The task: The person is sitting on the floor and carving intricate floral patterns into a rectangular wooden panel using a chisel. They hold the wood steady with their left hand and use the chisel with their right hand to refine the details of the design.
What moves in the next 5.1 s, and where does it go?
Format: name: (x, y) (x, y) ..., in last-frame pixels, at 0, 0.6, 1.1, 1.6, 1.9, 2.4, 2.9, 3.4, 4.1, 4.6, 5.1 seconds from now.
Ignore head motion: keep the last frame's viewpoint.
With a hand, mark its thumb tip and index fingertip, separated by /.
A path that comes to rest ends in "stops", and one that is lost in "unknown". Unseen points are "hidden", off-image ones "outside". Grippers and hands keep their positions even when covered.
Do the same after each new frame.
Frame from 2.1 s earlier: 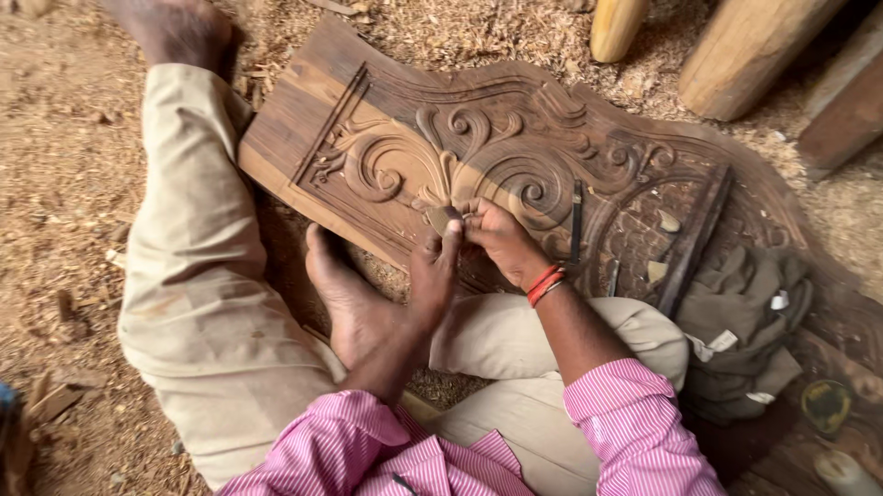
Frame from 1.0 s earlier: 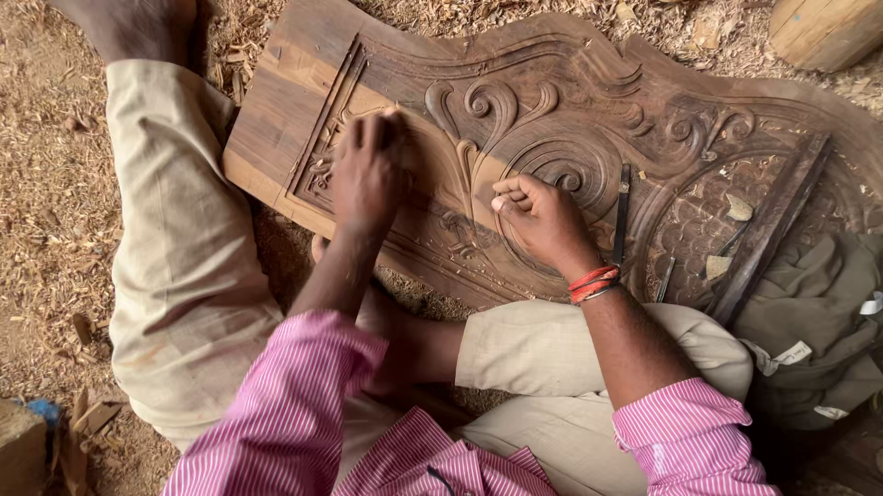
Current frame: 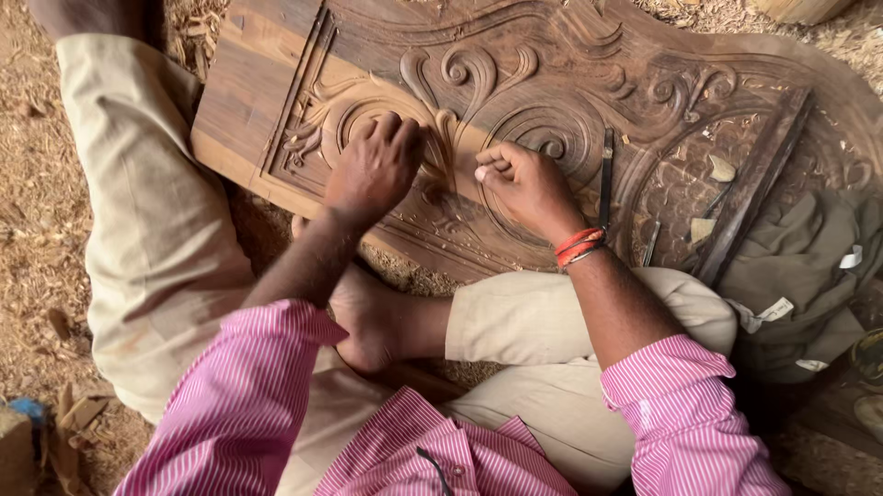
small yellow-printed sandpaper piece: (397, 158) (419, 243) (466, 218) (433, 203) (430, 207) (419, 209) (425, 208) (442, 217) (471, 225) (466, 216) (478, 228)
left hand: (408, 154)/(419, 131) (398, 224)/(425, 234) (374, 216)/(310, 195) (396, 223)/(326, 201) (395, 222)/(323, 201) (395, 223)/(326, 205) (397, 223)/(329, 206) (395, 224)/(328, 206) (391, 225)/(324, 207) (390, 219)/(324, 202) (388, 219)/(319, 200)
right hand: (480, 174)/(483, 162) (439, 254)/(421, 220) (455, 224)/(470, 214) (417, 213)/(429, 197) (416, 214)/(426, 199) (408, 215)/(417, 200) (415, 217)/(427, 197) (431, 231)/(442, 211) (450, 237)/(466, 224) (446, 229)/(460, 214) (458, 243)/(472, 226)

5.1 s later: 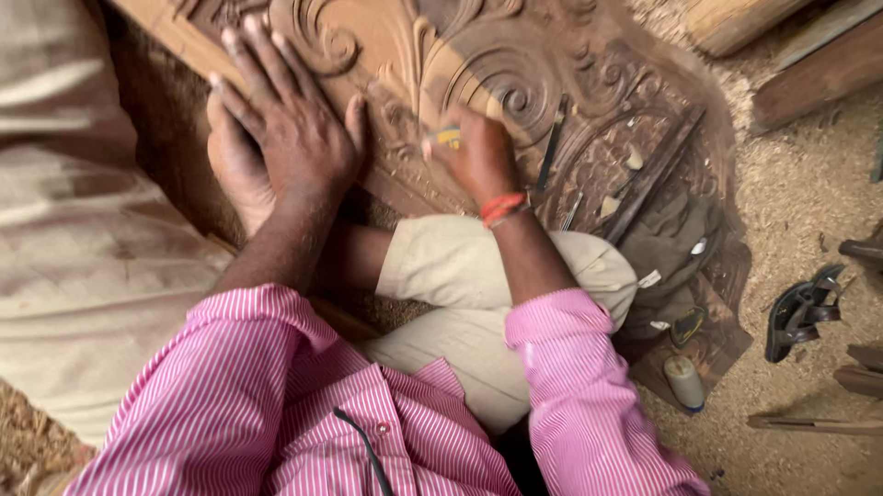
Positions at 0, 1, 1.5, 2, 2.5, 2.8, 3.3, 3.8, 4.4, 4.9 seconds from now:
small yellow-printed sandpaper piece: (444, 138) (433, 153) (505, 29) (487, 68) (467, 110) (455, 137) (615, 79) (600, 104) stops
flat dark metal chisel: (549, 146) (549, 146) (549, 146) (549, 146) (549, 146) (549, 146) (549, 146) (556, 129) (219, 74) (135, 79)
left hand: (362, 89)/(273, 30) (365, 88)/(274, 30) (358, 86)/(271, 30) (357, 78)/(272, 25) (360, 90)/(272, 33) (354, 91)/(266, 25) (370, 96)/(265, 22) (366, 170)/(358, 119) (252, 90)/(243, 59) (209, 72)/(201, 46)
right hand: (423, 146)/(443, 132) (431, 148)/(452, 147) (519, 20)/(519, 17) (514, 13)/(512, 13) (442, 99)/(448, 89) (464, 142)/(458, 106) (600, 102)/(654, 60) (530, 122)/(542, 117) (259, 80)/(253, 61) (255, 65)/(210, 46)

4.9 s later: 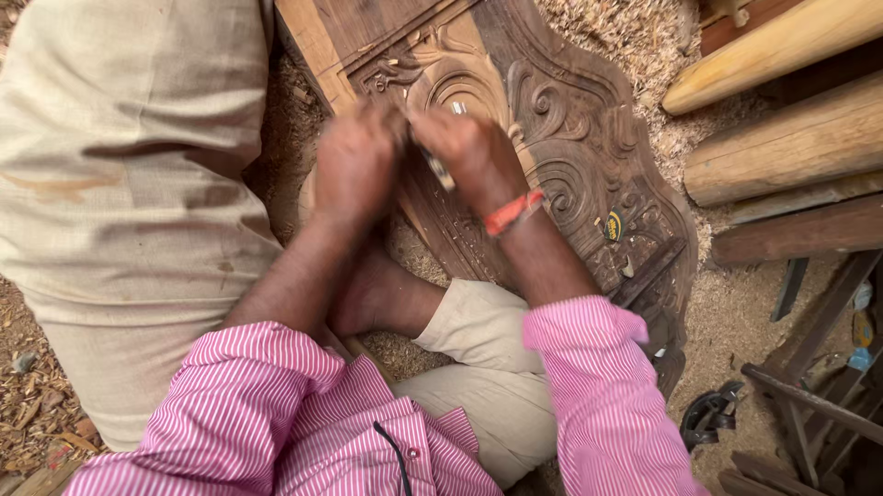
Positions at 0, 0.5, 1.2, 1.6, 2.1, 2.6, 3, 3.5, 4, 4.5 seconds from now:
flat dark metal chisel: (429, 158) (421, 132) (411, 169) (396, 157) (399, 163) (412, 155) (504, 214) (556, 232) (383, 142) (398, 171)
left hand: (385, 137)/(390, 119) (376, 129)/(380, 115) (339, 138)/(304, 76) (345, 136)/(304, 84) (339, 141)/(306, 85) (340, 141)/(309, 84) (364, 156)/(339, 93) (430, 207)/(399, 220) (349, 148)/(323, 96) (358, 144)/(326, 93)
right hand: (435, 149)/(419, 130) (421, 130)/(405, 107) (405, 150)/(388, 137) (395, 147)/(385, 140) (392, 140)/(382, 128) (393, 153)/(397, 152) (499, 210)/(499, 209) (527, 220)/(529, 214) (383, 132)/(373, 116) (404, 163)/(392, 148)

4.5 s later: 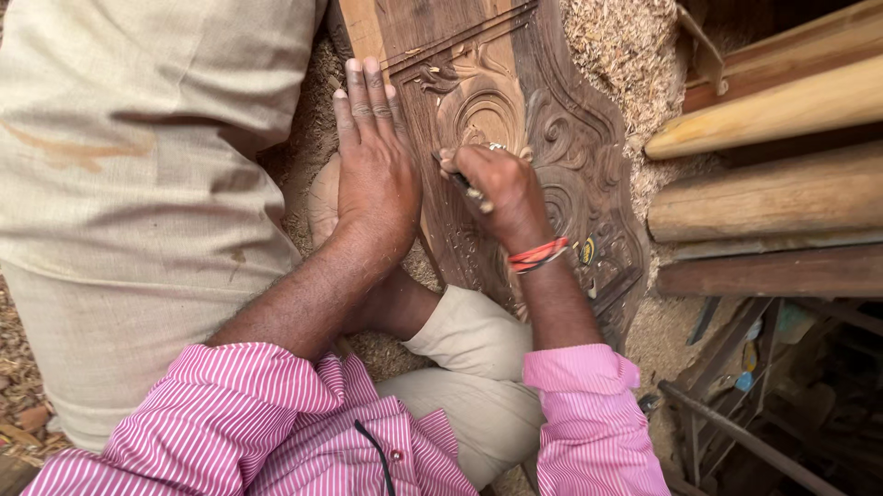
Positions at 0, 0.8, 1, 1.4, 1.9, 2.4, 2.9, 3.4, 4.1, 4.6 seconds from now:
flat dark metal chisel: (465, 185) (456, 155) (479, 203) (478, 198) (468, 195) (472, 192) (490, 229) (497, 253) (496, 220) (499, 256)
left hand: (406, 136)/(387, 72) (401, 143)/(386, 81) (402, 142)/(387, 81) (401, 143)/(392, 82) (395, 147)/(387, 82) (394, 150)/(387, 83) (391, 154)/(389, 87) (394, 148)/(388, 84) (387, 156)/(385, 86) (384, 153)/(387, 85)
right hand: (457, 171)/(451, 153) (447, 143)/(445, 134) (468, 184)/(466, 182) (463, 180)/(460, 178) (451, 167)/(447, 164) (452, 167)/(457, 179) (468, 198)/(475, 214) (478, 231)/(482, 242) (467, 194)/(475, 207) (481, 230)/(487, 242)

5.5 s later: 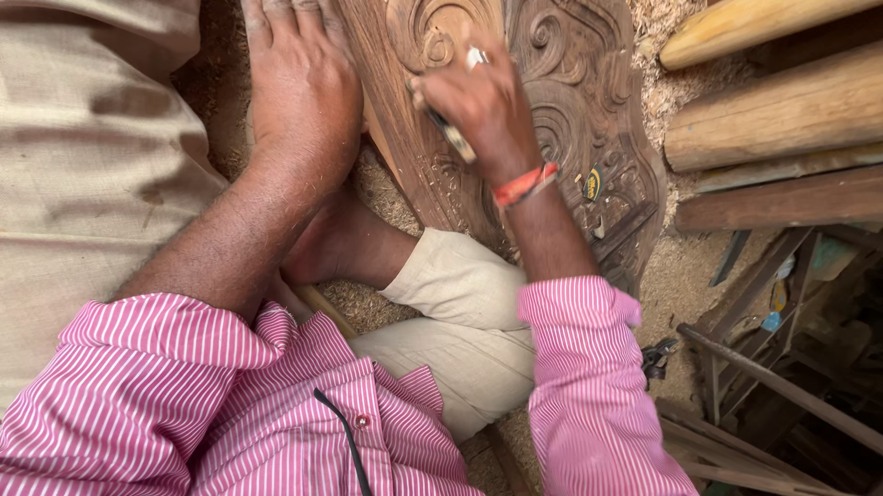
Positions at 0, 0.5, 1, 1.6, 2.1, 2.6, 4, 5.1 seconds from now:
flat dark metal chisel: (441, 123) (445, 107) (465, 141) (514, 175) (462, 186) (501, 133) hidden (487, 85)
left hand: (326, 77)/outside (322, 72)/outside (338, 83)/(307, 3) (355, 100)/outside (389, 126)/outside (386, 130)/outside (384, 130)/outside (389, 133)/outside
right hand: (423, 86)/(424, 92) (428, 73)/(432, 95) (435, 110)/(438, 121) (479, 160)/(487, 153) (462, 181)/(466, 168) (479, 126)/(481, 120) (429, 101)/(424, 67) (462, 72)/(458, 64)

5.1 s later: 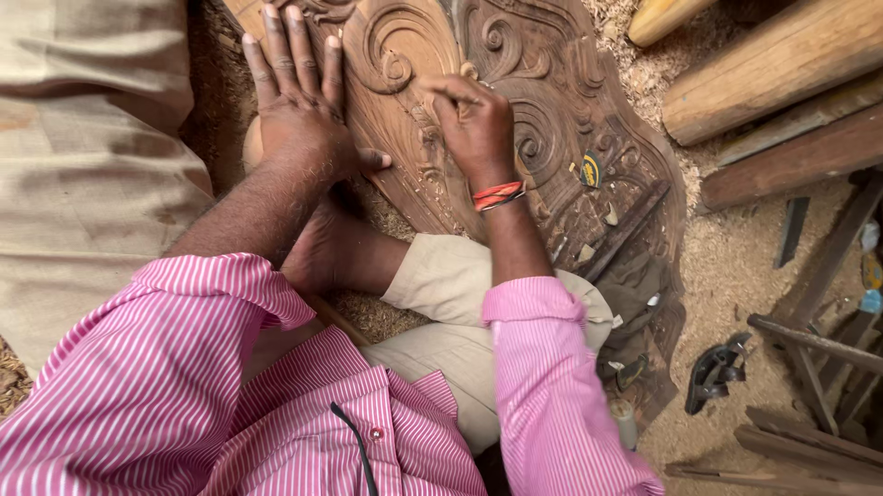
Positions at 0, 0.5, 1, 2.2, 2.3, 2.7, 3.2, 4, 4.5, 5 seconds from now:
flat dark metal chisel: (453, 94) (438, 107) (448, 126) (423, 56) (428, 59) (474, 119) (472, 96) (460, 103) (440, 115) (432, 109)
right hand: (428, 89)/(422, 82) (420, 103)/(421, 95) (429, 113)/(435, 116) (395, 43)/(401, 40) (404, 43)/(402, 40) (452, 102)/(457, 103) (443, 74)/(448, 80) (442, 91)/(448, 90) (421, 105)/(429, 104) (421, 98)/(421, 98)

